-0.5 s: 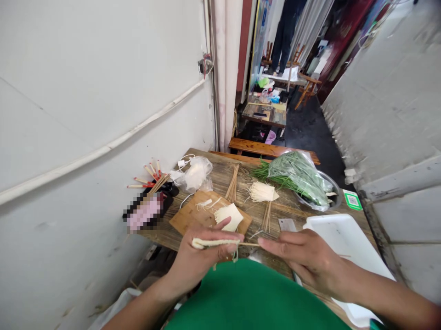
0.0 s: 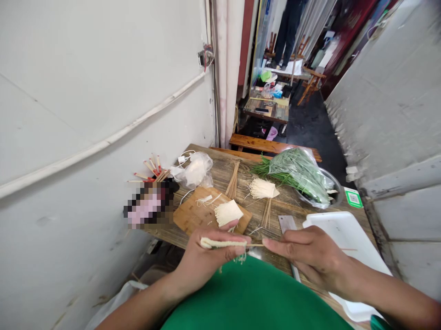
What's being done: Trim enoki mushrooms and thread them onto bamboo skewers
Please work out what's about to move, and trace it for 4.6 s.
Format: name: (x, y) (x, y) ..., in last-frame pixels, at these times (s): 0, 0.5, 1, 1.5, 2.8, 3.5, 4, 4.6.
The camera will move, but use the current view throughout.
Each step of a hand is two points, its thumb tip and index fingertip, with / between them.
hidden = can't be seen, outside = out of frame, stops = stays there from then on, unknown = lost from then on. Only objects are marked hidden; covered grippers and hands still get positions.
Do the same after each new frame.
flat bunch of enoki mushrooms: (226, 246) (227, 240) (229, 244) (231, 256) (237, 256) (238, 264) (236, 258) (242, 273)
bamboo skewer: (259, 246) (257, 236) (257, 237) (258, 248) (259, 245) (257, 251) (255, 243) (263, 254)
left hand: (245, 250)/(248, 243) (242, 241)/(245, 230) (236, 243)/(239, 231) (238, 252)/(243, 244) (236, 250)/(243, 240) (240, 258)/(245, 247) (233, 253)/(239, 238) (237, 265)/(246, 252)
right hand: (286, 256)/(263, 241) (283, 246)/(257, 234) (286, 245)/(258, 236) (288, 257)/(259, 244) (282, 249)/(258, 247) (274, 257)/(257, 257) (265, 248)/(256, 253) (275, 259)/(259, 261)

